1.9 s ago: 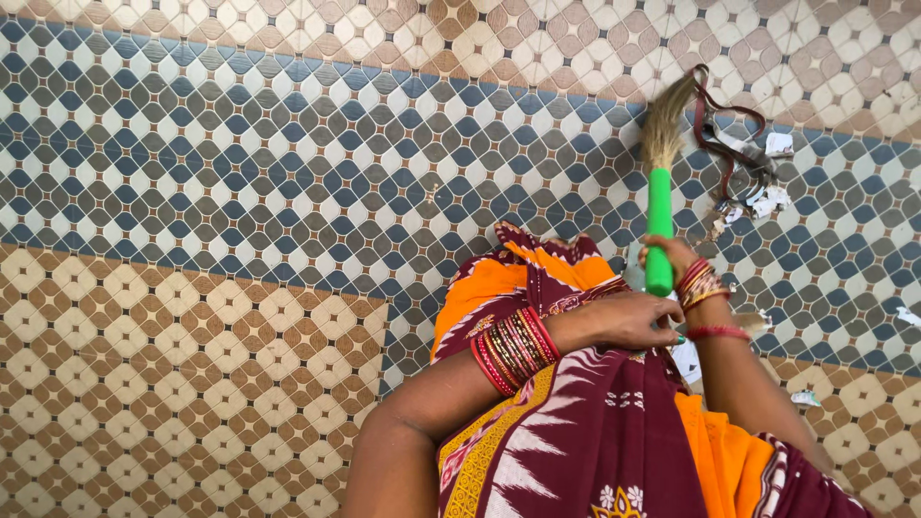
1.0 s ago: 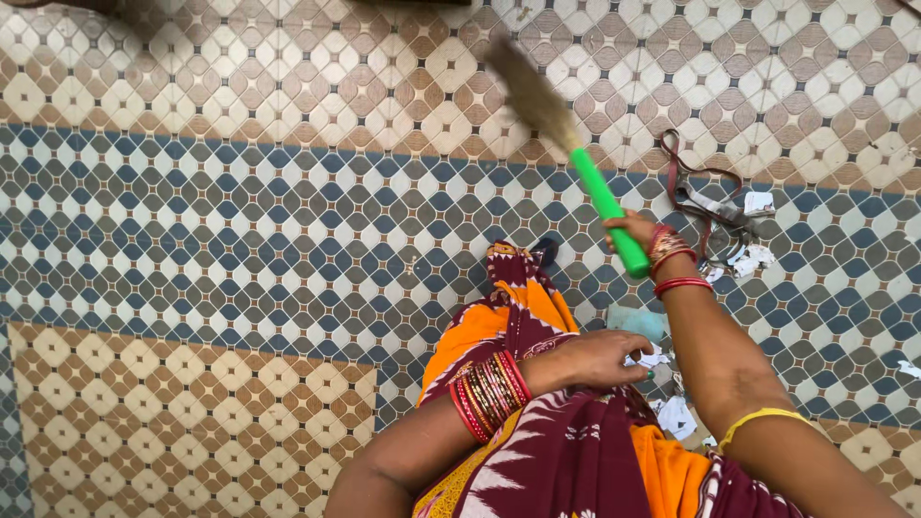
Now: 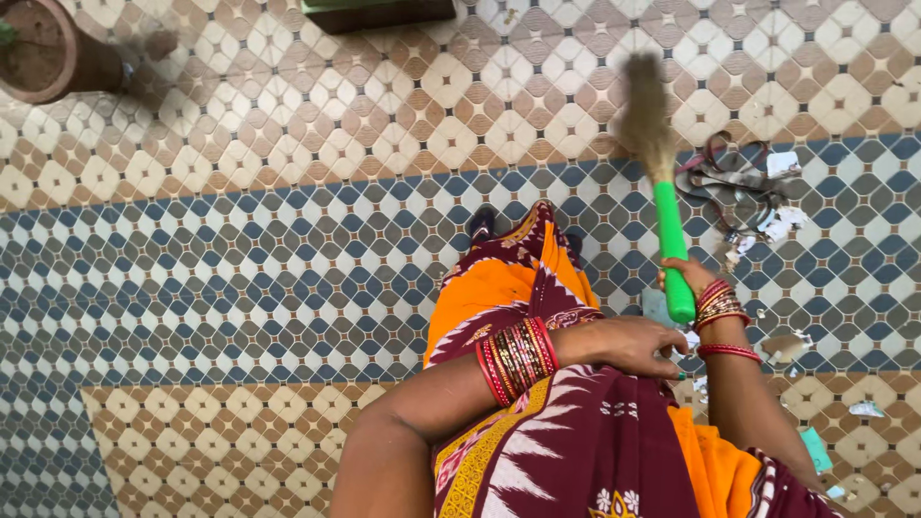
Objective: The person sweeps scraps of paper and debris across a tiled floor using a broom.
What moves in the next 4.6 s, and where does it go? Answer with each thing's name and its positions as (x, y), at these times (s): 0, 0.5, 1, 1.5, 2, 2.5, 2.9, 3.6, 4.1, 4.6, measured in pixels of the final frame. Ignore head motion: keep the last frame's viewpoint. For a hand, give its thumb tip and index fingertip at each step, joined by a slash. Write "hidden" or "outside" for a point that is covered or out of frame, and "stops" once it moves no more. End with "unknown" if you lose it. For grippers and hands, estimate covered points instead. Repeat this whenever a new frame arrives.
grass broom with green handle: (663, 187) (437, 181) (498, 126) (645, 141) (560, 120) (764, 116) (686, 182) (766, 200) (641, 184) (639, 147)
left hand: (678, 376)/(682, 353) (614, 338)/(606, 335) (591, 310)/(597, 295) (588, 309)/(596, 296) (635, 303)/(636, 294) (685, 301)/(680, 291) (735, 316)/(726, 307) (712, 323)/(704, 315) (651, 325)/(649, 314) (636, 313)/(636, 305)
right hand: (653, 256)/(654, 257) (506, 257)/(501, 231) (543, 188)/(548, 184) (611, 211)/(621, 210) (591, 195)/(601, 177) (750, 165)/(742, 175) (690, 278)/(694, 263) (720, 280)/(729, 277) (650, 263)/(649, 265) (618, 246)/(628, 230)

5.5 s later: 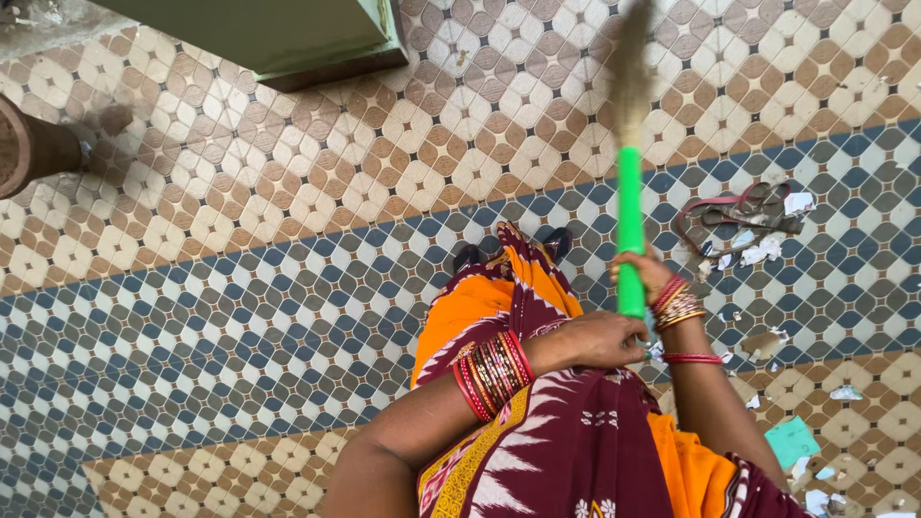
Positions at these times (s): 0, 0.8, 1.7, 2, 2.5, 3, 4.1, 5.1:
grass broom with green handle: (629, 152) (699, 115) (613, 217) (636, 216) (430, 222) (558, 173) (598, 182) (730, 50)
left hand: (642, 358)/(639, 344) (674, 349)/(667, 337) (643, 359)/(641, 344) (614, 356)/(617, 338) (593, 353)/(594, 333) (582, 344)/(584, 322) (610, 347)/(609, 327) (673, 285)/(666, 270)
right hand: (615, 260)/(627, 233) (713, 167)/(700, 177) (643, 285)/(640, 289) (623, 268)/(625, 271) (496, 277)/(492, 261) (587, 217)/(584, 228) (591, 244)/(597, 242) (733, 100)/(720, 116)

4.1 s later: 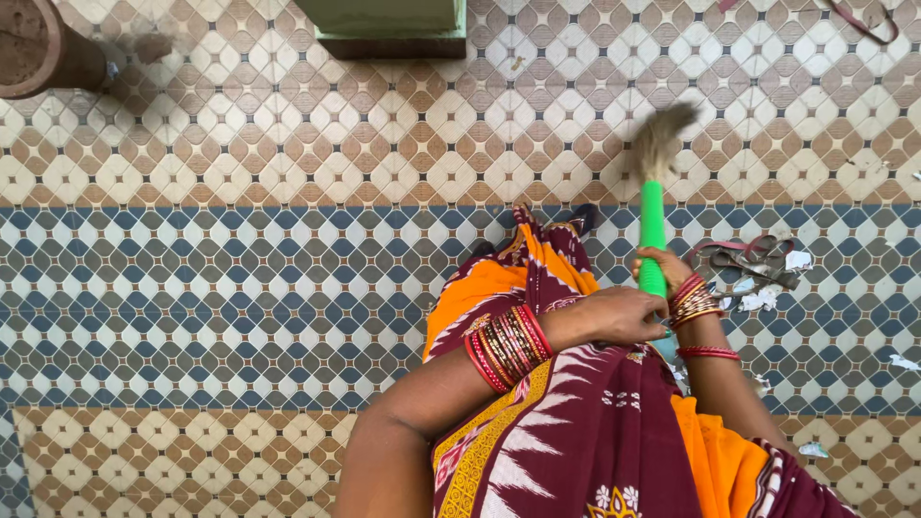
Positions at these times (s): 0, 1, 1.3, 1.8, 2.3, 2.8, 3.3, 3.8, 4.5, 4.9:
grass broom with green handle: (652, 189) (786, 93) (794, 129) (779, 185) (753, 122) (765, 54) (905, 78) (798, 45) outside (899, 119)
left hand: (664, 336)/(660, 319) (731, 284)/(720, 274) (763, 285)/(751, 272) (799, 305)/(786, 292) (832, 278)/(814, 272) (865, 192)/(851, 189) (889, 148)/(876, 148) outside/(904, 142) outside outside
right hand: (635, 247)/(639, 247) (783, 138)/(765, 152) (742, 202)/(737, 204) (779, 249)/(760, 253) (726, 231)/(730, 214) (779, 131)/(773, 133) (833, 132)/(830, 138) (802, 126)/(796, 124) outside (864, 173)/(847, 179)

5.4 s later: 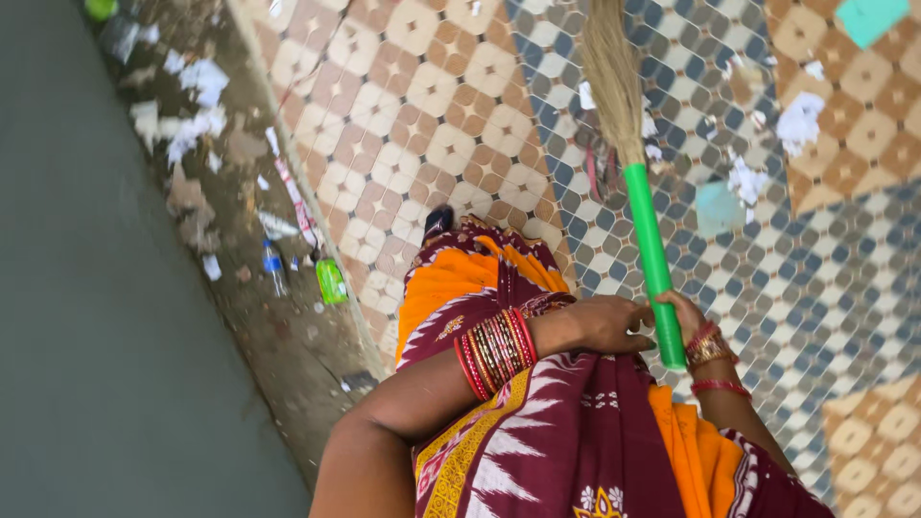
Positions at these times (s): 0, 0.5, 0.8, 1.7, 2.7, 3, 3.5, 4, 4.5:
grass broom with green handle: (635, 170) (600, 307) (550, 225) (597, 271) (661, 289) (626, 202) (691, 249) (690, 266) (675, 205)
pale blue sheet scrap: (718, 207) (718, 207) (718, 207) (718, 207) (718, 207) (718, 207) (718, 207) (728, 207) outside
left hand: (649, 349)/(650, 322) (576, 366)/(578, 352) (557, 362)/(565, 355) (557, 374)/(565, 362) (616, 370)/(616, 357) (628, 367)/(617, 357) (647, 371)/(645, 358) (658, 374)/(652, 361) (673, 386)/(668, 373)
right hand: (649, 290)/(639, 293) (586, 351)/(577, 360) (526, 297)/(526, 292) (562, 319)/(562, 323) (623, 331)/(616, 336) (583, 265)/(585, 266) (630, 343)/(648, 328) (642, 308)/(638, 309) (636, 310)/(649, 292)

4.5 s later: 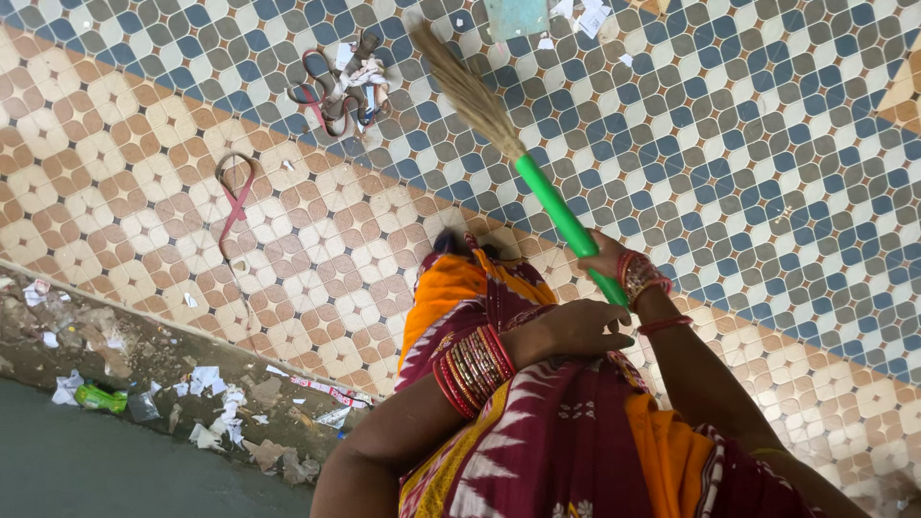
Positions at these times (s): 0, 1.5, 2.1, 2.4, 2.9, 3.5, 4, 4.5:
grass broom with green handle: (524, 163) (627, 58) (544, 31) outside (753, 58) outside outside (678, 3)
small white printed paper scrap: (591, 17) (591, 17) outside outside stops
left hand: (626, 343)/(624, 323) (671, 193)/(671, 188) (699, 127)/(688, 140) (723, 115)/(703, 123) (725, 121)/(716, 125) (715, 93)/(697, 112) (735, 59)/(724, 62) (749, 63)/(737, 63)
right hand: (579, 267)/(580, 236) (652, 175)/(658, 152) (576, 114)/(577, 99) (619, 103)/(613, 69) (727, 148)/(735, 145) (594, 87)/(597, 84) (703, 122)/(712, 100) (665, 79)/(666, 79)

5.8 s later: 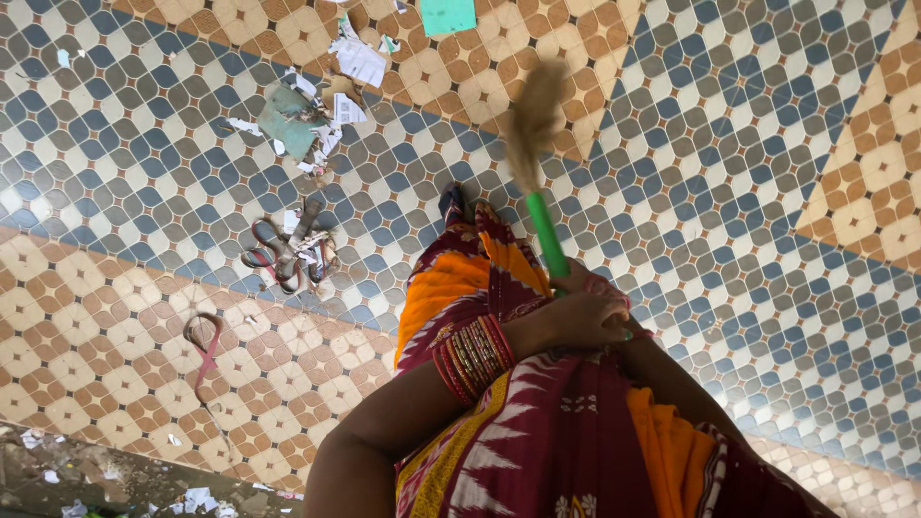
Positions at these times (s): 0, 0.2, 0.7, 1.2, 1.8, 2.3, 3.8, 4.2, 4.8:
grass broom with green handle: (534, 199) (499, 165) (607, 138) (464, 103) (593, 75) (492, 19) outside outside outside
turquoise square paper: (448, 14) (448, 14) (448, 14) outside outside stops
left hand: (625, 340)/(616, 328) (623, 322)/(616, 314) (606, 273)/(605, 257) (586, 231)/(584, 222) (595, 181)/(596, 166) (650, 118)/(641, 112) (709, 38)/(694, 38) outside outside
right hand: (561, 298)/(572, 286) (553, 258)/(556, 234) (608, 205)/(611, 205) (532, 195)/(529, 165) (604, 138)/(605, 143) (565, 105)/(561, 86) (696, 26)/(699, 24) outside outside

